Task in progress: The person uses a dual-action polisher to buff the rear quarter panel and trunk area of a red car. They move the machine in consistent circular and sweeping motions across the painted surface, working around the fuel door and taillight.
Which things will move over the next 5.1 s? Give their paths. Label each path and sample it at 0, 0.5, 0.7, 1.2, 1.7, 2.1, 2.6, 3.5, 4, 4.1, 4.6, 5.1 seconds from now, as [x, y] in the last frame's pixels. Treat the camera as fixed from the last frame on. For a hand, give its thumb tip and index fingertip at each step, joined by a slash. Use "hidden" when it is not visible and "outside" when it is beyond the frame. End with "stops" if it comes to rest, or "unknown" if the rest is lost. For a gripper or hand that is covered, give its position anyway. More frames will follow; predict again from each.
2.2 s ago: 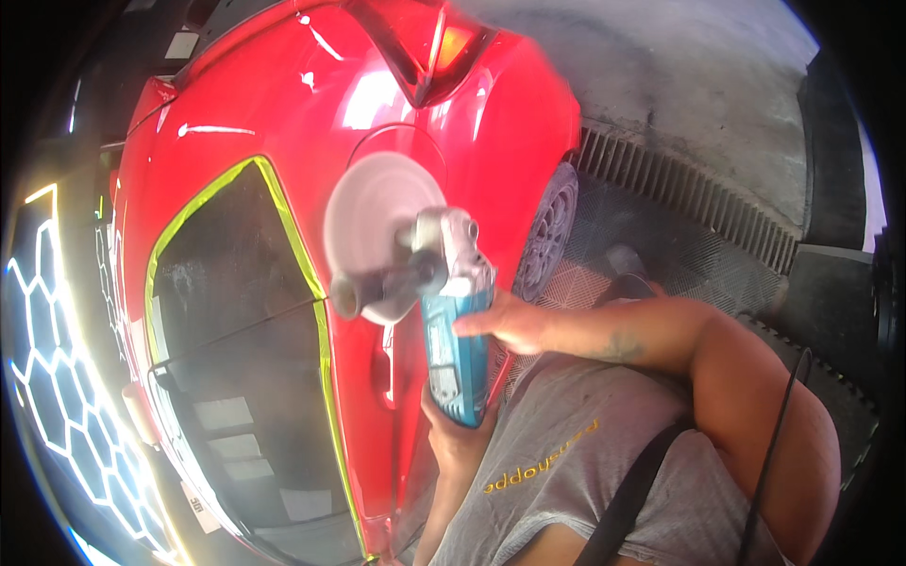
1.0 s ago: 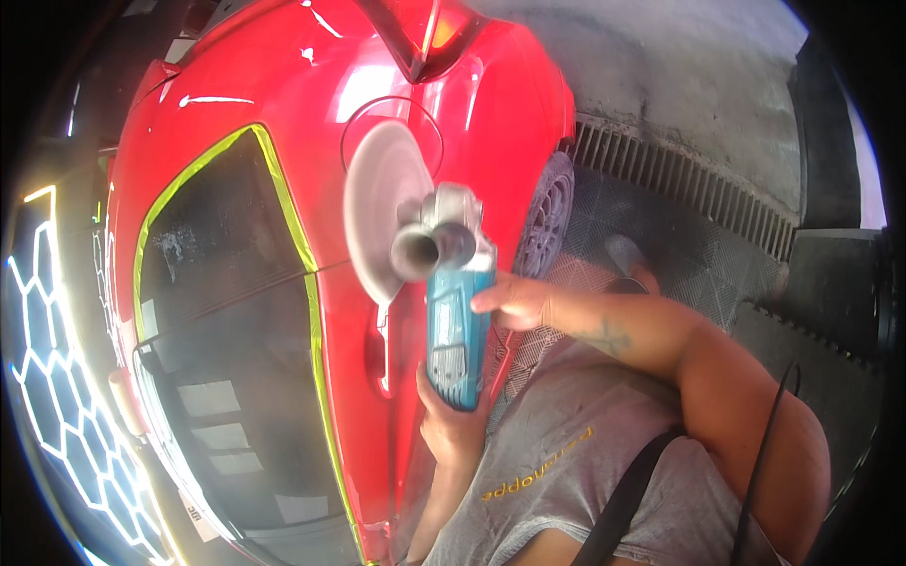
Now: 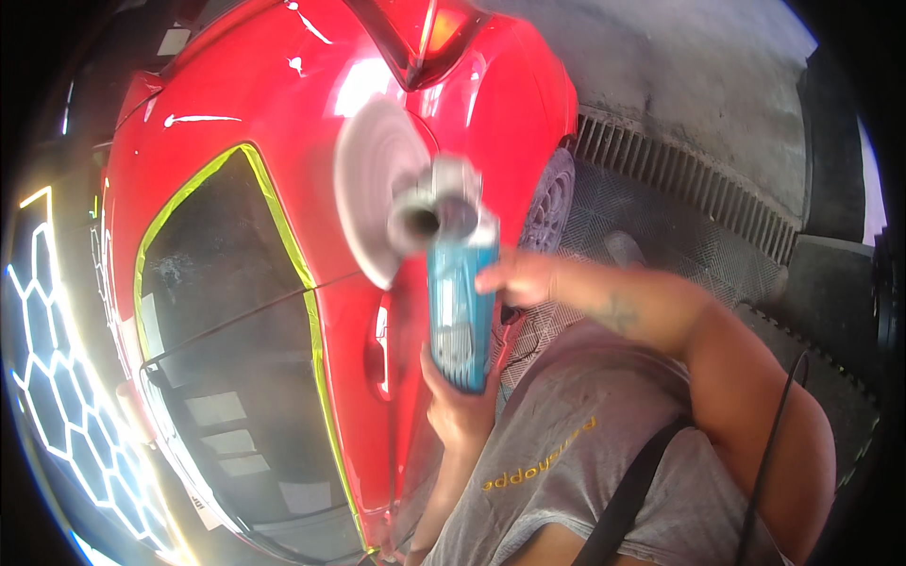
teal polisher with round white pad: [442, 241] [462, 151] [484, 99] [434, 244] [446, 244] [475, 244] [564, 122] [521, 278] [568, 91] [563, 99] [547, 114] [531, 159]
left hand: [499, 370]/[419, 346] [474, 310]/[399, 251] [476, 262]/[407, 192] [495, 375]/[411, 344] [506, 372]/[426, 346] [549, 368]/[472, 339] [637, 226]/[584, 202] [547, 307]/[551, 305] [601, 116]/[590, 129] [599, 118]/[588, 130] [588, 128]/[578, 141] [575, 169]/[565, 180]
right hand: [472, 284]/[438, 267] [493, 182]/[438, 179] [509, 124]/[449, 132] [468, 285]/[433, 267] [472, 287]/[445, 267] [483, 285]/[481, 248] [599, 168]/[576, 121] [637, 196]/[581, 181] [656, 75]/[628, 68] [652, 79]/[621, 73] [632, 65]/[598, 63] [614, 96]/[577, 91]

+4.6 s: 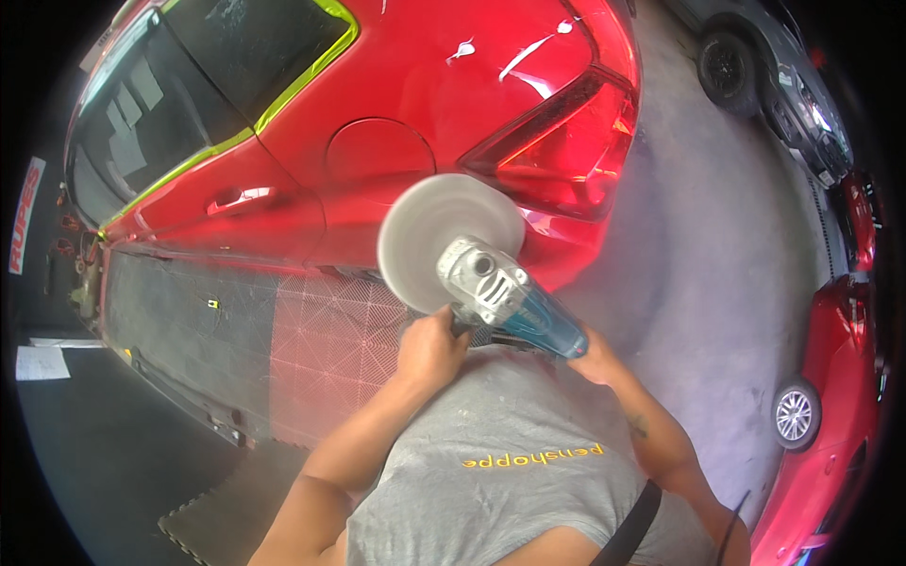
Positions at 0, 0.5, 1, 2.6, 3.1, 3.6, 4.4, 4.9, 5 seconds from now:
teal polisher with round white pad: [488, 283] [437, 277] [460, 277] [373, 286] [396, 266] [289, 276] [454, 274] [331, 257] [312, 253]
left hand: [466, 330]/[453, 321] [420, 325]/[410, 316] [423, 324]/[416, 317] [361, 314]/[362, 311] [376, 301]/[374, 298] [286, 304]/[286, 304] [427, 313]/[422, 308] [321, 289]/[320, 283] [305, 284]/[304, 280]
right hand: [565, 356]/[565, 323] [524, 342]/[527, 305] [540, 360]/[546, 320] [477, 323]/[468, 280] [500, 330]/[500, 287] [375, 317]/[380, 278] [544, 341]/[552, 305] [449, 320]/[451, 275] [434, 312]/[435, 268]

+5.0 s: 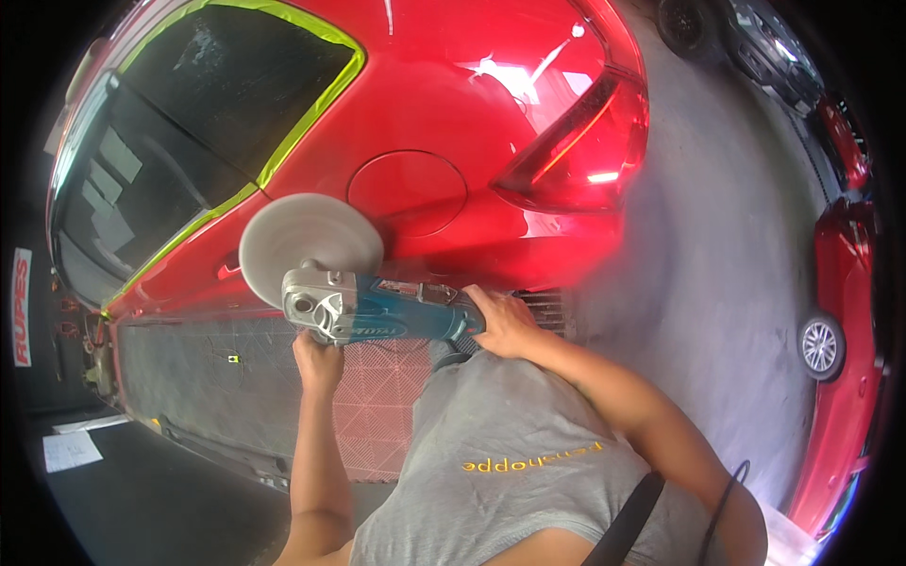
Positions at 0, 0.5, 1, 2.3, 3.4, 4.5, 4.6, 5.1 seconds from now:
teal polisher with round white pad: [343, 297] [502, 293] [512, 309] [484, 299] [416, 234] [470, 217] [432, 261] [333, 333]
left hand: [342, 330]/[340, 326] [496, 332]/[488, 326] [502, 355]/[494, 345] [467, 355]/[459, 349] [382, 316]/[377, 304] [428, 301]/[413, 294] [407, 326]/[398, 316] [326, 384]/[325, 384]
right hand: [478, 330]/[471, 287] [599, 335]/[603, 304] [628, 374]/[627, 340] [583, 352]/[585, 318] [560, 363]/[570, 299] [598, 346]/[611, 294] [563, 353]/[572, 302] [467, 371]/[460, 320]

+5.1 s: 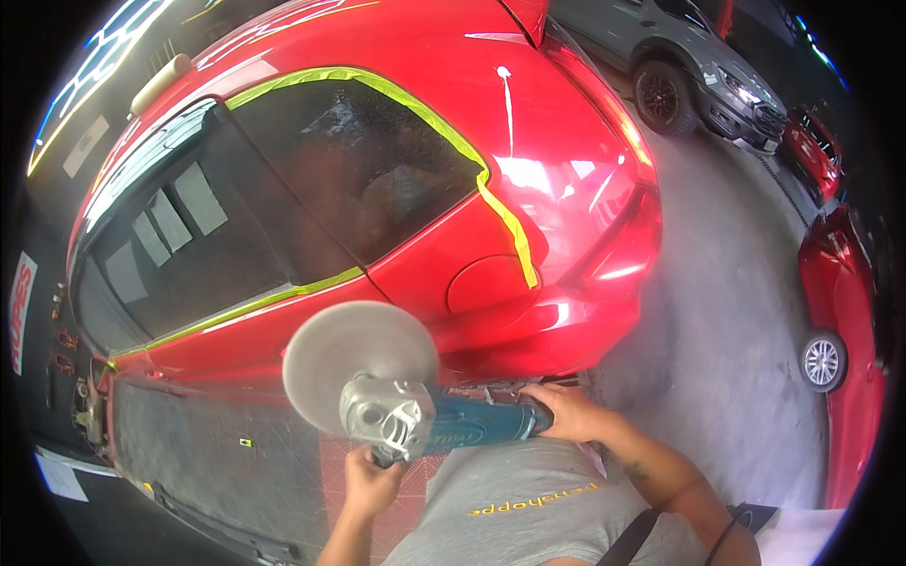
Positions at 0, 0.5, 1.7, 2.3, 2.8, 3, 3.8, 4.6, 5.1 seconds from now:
teal polisher with round white pad: [411, 410] [359, 439] [385, 467] [526, 413] [462, 280] [405, 307] [382, 298] [489, 304] [471, 324]
strip of yellow masking tape: [442, 127] [438, 108] [619, 547] hidden hidden hidden hidden hidden hidden
left hand: [404, 457]/[403, 456] [361, 487]/[358, 484] [380, 509]/[374, 501] [459, 460]/[458, 440] [441, 423]/[406, 365] [399, 428]/[367, 385] [397, 425]/[367, 383] [438, 363]/[417, 328] [433, 386]/[419, 349]
right hand: [532, 434]/[522, 393] [528, 116]/[527, 129] [570, 564]/[584, 560] [489, 479]/[537, 424] [428, 338]/[445, 314] [364, 366]/[381, 338] [342, 370]/[378, 321] [504, 381]/[519, 323] [492, 410]/[515, 338]

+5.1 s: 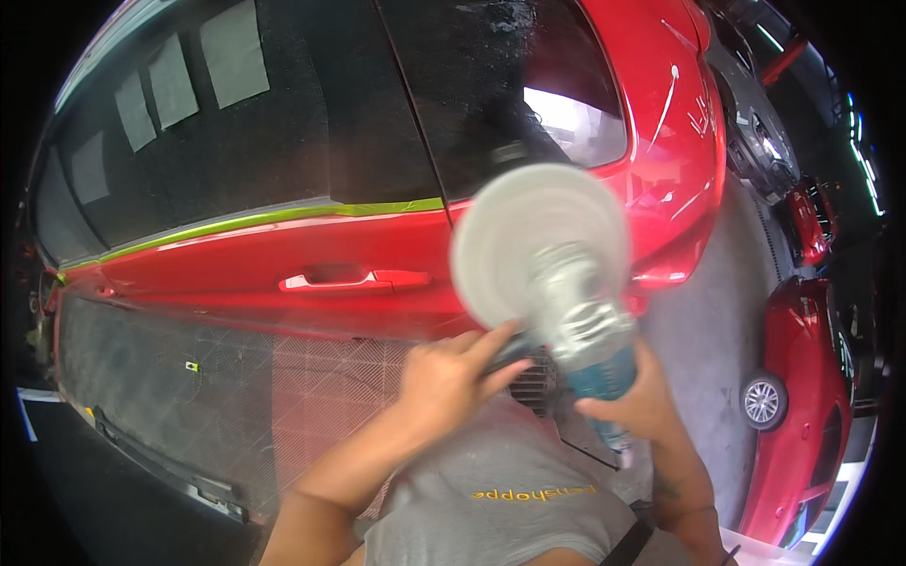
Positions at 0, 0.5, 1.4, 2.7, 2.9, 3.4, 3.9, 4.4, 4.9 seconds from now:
teal polisher with round white pad: [573, 308] [515, 317] [457, 337] [438, 342] [579, 309] [463, 335] [374, 331] [590, 273] [682, 233]
left hand: [519, 369]/[508, 323] [472, 383]/[459, 340] [417, 407]/[399, 365] [407, 412]/[386, 373] [516, 374]/[500, 327] [427, 395]/[405, 360] [349, 391]/[334, 364] [501, 411]/[469, 341] [618, 365]/[583, 296]
right hand: [579, 404]/[600, 329] [541, 417]/[565, 325] [496, 435]/[517, 334] [498, 438]/[514, 325] [597, 415]/[617, 314] [504, 424]/[521, 321] [431, 405]/[433, 305] [563, 334]/[584, 287] [694, 280]/[686, 246]

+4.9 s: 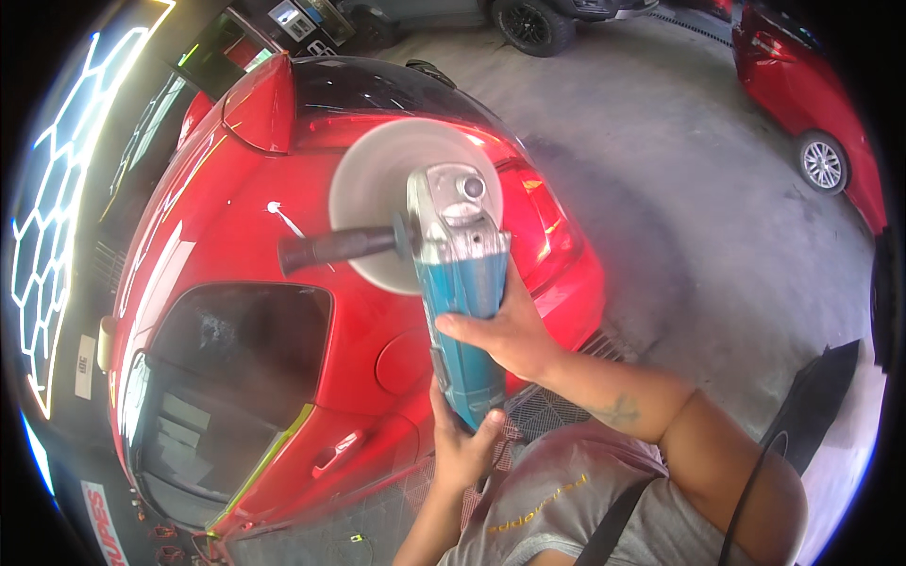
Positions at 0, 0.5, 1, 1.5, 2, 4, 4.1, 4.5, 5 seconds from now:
teal polisher with round white pad: [450, 255] [424, 284] [394, 252] [249, 335] [462, 289] [455, 259] [457, 263] [474, 345] [473, 373]
left hand: [499, 413]/[445, 374] [483, 454]/[418, 422] [491, 423]/[432, 399] [414, 428]/[399, 423] [507, 439]/[442, 395] [488, 433]/[411, 386] [492, 431]/[413, 383] [496, 486]/[442, 446] [477, 494]/[428, 449]
right hand: [439, 327]/[463, 262] [422, 364]/[442, 281] [397, 317]/[406, 234] [237, 391]/[262, 267] [451, 391]/[466, 325] [447, 320]/[446, 280] [449, 316]/[447, 277] [474, 413]/[477, 346] [458, 436]/[461, 391]

